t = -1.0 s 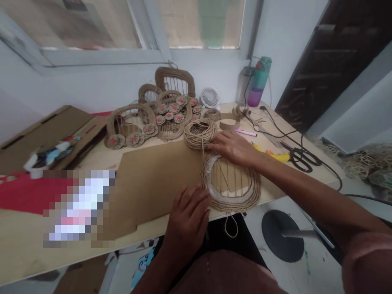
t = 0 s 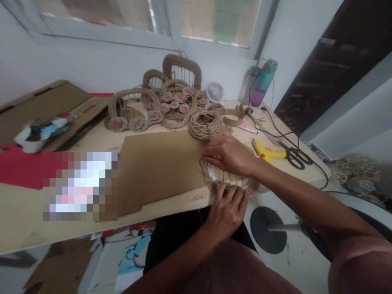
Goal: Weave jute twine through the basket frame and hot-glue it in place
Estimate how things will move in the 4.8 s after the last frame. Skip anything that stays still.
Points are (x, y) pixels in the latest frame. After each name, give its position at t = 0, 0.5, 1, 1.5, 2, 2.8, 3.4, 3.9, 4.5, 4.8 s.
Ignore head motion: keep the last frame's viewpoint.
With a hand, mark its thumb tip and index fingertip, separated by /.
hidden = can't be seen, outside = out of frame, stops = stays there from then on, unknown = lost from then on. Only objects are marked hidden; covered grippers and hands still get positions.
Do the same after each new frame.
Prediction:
oval jute basket frame with white inner rim: (228, 173) (197, 186) stops
left hand: (242, 201)/(247, 195) (173, 223)/(188, 213) (164, 173)/(166, 169) (173, 170)/(170, 169) (173, 167)/(172, 169) (173, 171)/(172, 169) (170, 171)/(171, 169) (175, 167)/(173, 166) stops
right hand: (203, 158)/(204, 160) (200, 164)/(196, 163) (195, 156)/(195, 158) (197, 157)/(199, 162) (198, 156)/(199, 160) (190, 149)/(191, 153) (188, 147)/(189, 152) (193, 151)/(193, 155) stops

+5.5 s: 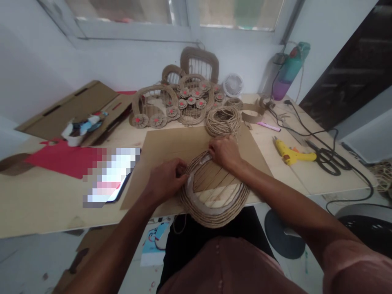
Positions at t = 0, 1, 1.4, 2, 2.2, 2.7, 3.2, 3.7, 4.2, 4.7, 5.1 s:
left hand: (185, 177)/(186, 169) (183, 176)/(185, 170) (184, 172)/(185, 167) (191, 165)/(190, 164) (194, 162)/(192, 161) (195, 161)/(193, 161) (199, 156)/(197, 154) (178, 145)/(179, 147) (189, 150)/(187, 154) (206, 157)/(206, 155) (205, 156)/(206, 155)
right hand: (211, 149)/(212, 152) (212, 149)/(212, 152) (212, 149)/(212, 152) (214, 149)/(214, 151) (215, 149)/(215, 152) (216, 150)/(217, 152) (218, 150)/(218, 153) (217, 150)/(218, 153) (221, 153)/(220, 156) (220, 153)/(219, 156) (223, 152)/(223, 155)

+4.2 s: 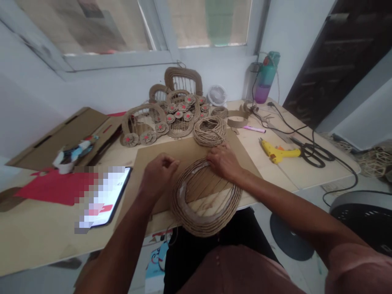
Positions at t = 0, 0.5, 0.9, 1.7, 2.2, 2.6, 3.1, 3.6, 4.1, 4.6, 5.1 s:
left hand: (177, 162)/(175, 166) (197, 166)/(197, 164) (195, 165)/(196, 164) (196, 166)/(196, 162) (189, 176)/(190, 167) (188, 151)/(189, 147) (202, 151)/(196, 146) (199, 152)/(197, 152) (202, 164)/(199, 163) stops
right hand: (210, 161)/(210, 164) (209, 161)/(209, 163) (212, 159)/(213, 162) (222, 161)/(224, 166) (223, 163)/(224, 167) (223, 163)/(224, 168) (222, 161)/(222, 166) (222, 163)/(222, 168) (221, 162)/(222, 168) (223, 164)/(223, 168) (221, 164)/(220, 165)

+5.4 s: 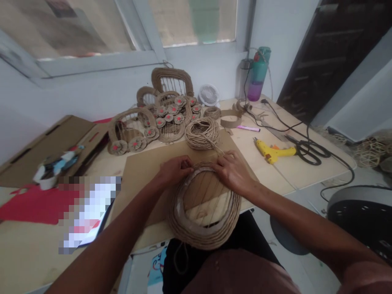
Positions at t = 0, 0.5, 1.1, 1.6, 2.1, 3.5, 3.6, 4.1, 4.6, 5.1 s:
left hand: (193, 170)/(191, 169) (196, 168)/(193, 168) (196, 168)/(194, 169) (197, 168)/(194, 170) (190, 167)/(192, 168) (188, 177)/(191, 172) (185, 175)/(190, 171) (175, 167)/(180, 163) (171, 213)/(176, 208) (173, 223)/(178, 212)
right hand: (214, 169)/(212, 169) (213, 168)/(214, 169) (212, 171)/(212, 172) (213, 173)/(209, 170) (213, 169)/(206, 164) (210, 173)/(203, 169) (211, 171)/(203, 167) (184, 161)/(184, 161) (175, 170)/(170, 162) (156, 186)/(154, 174)

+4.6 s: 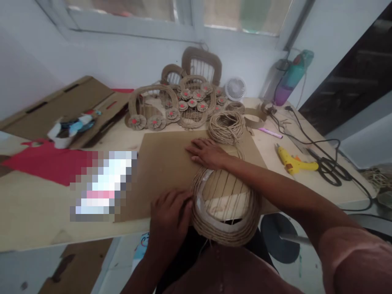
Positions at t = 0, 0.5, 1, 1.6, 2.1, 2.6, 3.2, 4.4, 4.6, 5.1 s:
oval jute basket frame with white inner rim: (225, 203) (225, 201) (227, 196) (227, 196) (227, 196) (227, 197) (226, 186) (223, 187) (222, 187) (220, 192)
left hand: (188, 202)/(192, 197) (189, 211)/(195, 202) (162, 222)/(172, 216) (186, 232)/(192, 225) (174, 252)/(182, 246) (197, 234)/(209, 227) (184, 204)/(190, 198) (193, 209)/(192, 192) (194, 193)/(189, 176) (189, 190)/(187, 178)
right hand: (191, 159)/(186, 149) (172, 170)/(170, 157) (162, 189)/(159, 172) (155, 194)/(158, 181) (151, 216)/(150, 197) (244, 221)/(236, 202) (256, 226)/(257, 206) (253, 223)/(252, 203) (257, 214)/(259, 194) (250, 210)/(250, 189)

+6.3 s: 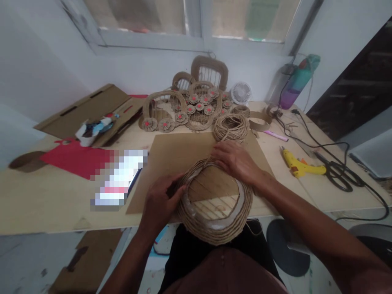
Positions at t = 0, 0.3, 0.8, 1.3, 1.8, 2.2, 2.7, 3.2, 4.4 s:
left hand: (185, 186)/(183, 177) (185, 186)/(182, 182) (184, 183)/(183, 176) (187, 178)/(187, 174) (190, 177)/(189, 172) (189, 175)/(190, 172) (190, 174)/(190, 173) (190, 174)/(190, 172) (198, 168)/(196, 164)
right hand: (215, 161)/(210, 157) (210, 155)/(213, 157) (208, 158)/(213, 161) (208, 157)/(213, 161) (207, 159)/(211, 162) (207, 161)/(211, 161) (204, 166)/(208, 164) (201, 168)/(205, 162) (211, 162)/(212, 163)

